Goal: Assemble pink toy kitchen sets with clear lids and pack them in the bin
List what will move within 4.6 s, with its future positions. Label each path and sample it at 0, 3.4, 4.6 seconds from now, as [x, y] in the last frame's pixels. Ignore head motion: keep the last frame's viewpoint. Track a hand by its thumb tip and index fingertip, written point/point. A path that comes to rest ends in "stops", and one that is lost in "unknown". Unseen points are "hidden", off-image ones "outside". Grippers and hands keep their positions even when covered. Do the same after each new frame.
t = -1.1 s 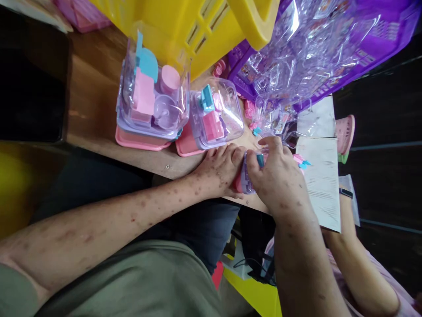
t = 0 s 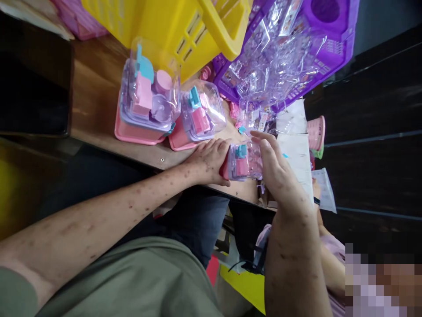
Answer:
pink toy kitchen set: [240, 163] [261, 203] [230, 134]
pink toy kitchen set: hidden [310, 175] [274, 162]
left hand: [226, 186]/[233, 144] [239, 218]/[279, 173] [223, 197]/[225, 189]

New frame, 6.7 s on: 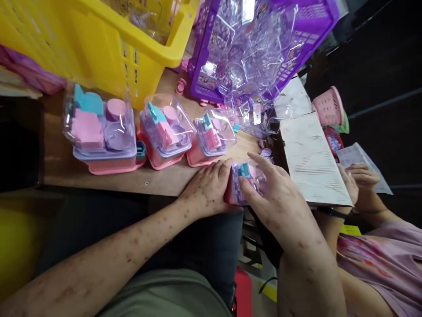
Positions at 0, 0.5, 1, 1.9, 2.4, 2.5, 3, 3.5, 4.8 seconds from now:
clear plastic lid: [253, 179] [247, 177] [250, 181] [249, 180] [252, 182] [253, 182] [254, 183] [254, 183] [247, 169]
left hand: [238, 208]/[236, 161] [236, 202]/[234, 161] [241, 208]/[234, 160] [237, 207]/[233, 162] [238, 209]/[233, 161] [238, 210]/[233, 160] [239, 210]/[235, 164] [248, 215]/[238, 163] [240, 206]/[231, 164]
right hand: [241, 177]/[247, 153] [234, 175]/[244, 155] [237, 174]/[237, 159] [232, 176]/[237, 161] [243, 153]/[236, 156] [241, 144]/[234, 148] [231, 148]/[223, 149] [228, 143]/[228, 151] [263, 179]/[248, 167]

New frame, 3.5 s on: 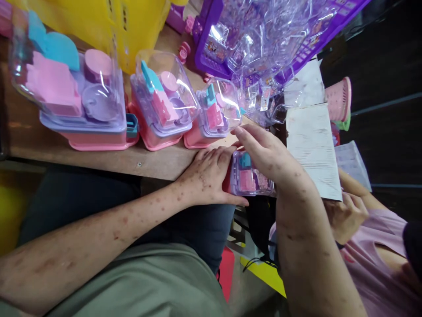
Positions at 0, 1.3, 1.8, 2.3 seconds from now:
pink toy kitchen set: [247, 174] [241, 165] [240, 171] [239, 177]
clear plastic lid: [256, 173] [250, 158] [249, 162] [245, 168]
left hand: [244, 204]/[241, 151] [237, 195]/[234, 151] [238, 191]/[236, 154] [239, 190]/[233, 157]
right hand: [234, 128]/[231, 136] [265, 170]/[250, 156] [284, 165]/[247, 164] [269, 168]/[247, 158]

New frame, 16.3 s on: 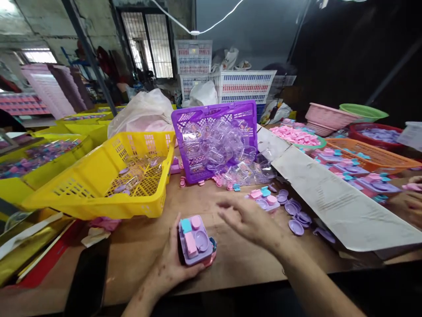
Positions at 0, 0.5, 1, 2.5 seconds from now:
pink toy kitchen set: [196, 241] [195, 241] [194, 241] [186, 245]
clear plastic lid: hidden [216, 181] [204, 195] [185, 239]
right hand: [218, 212]/[214, 205] [205, 178]/[214, 176] [207, 184]/[202, 181] [180, 254]/[173, 232]

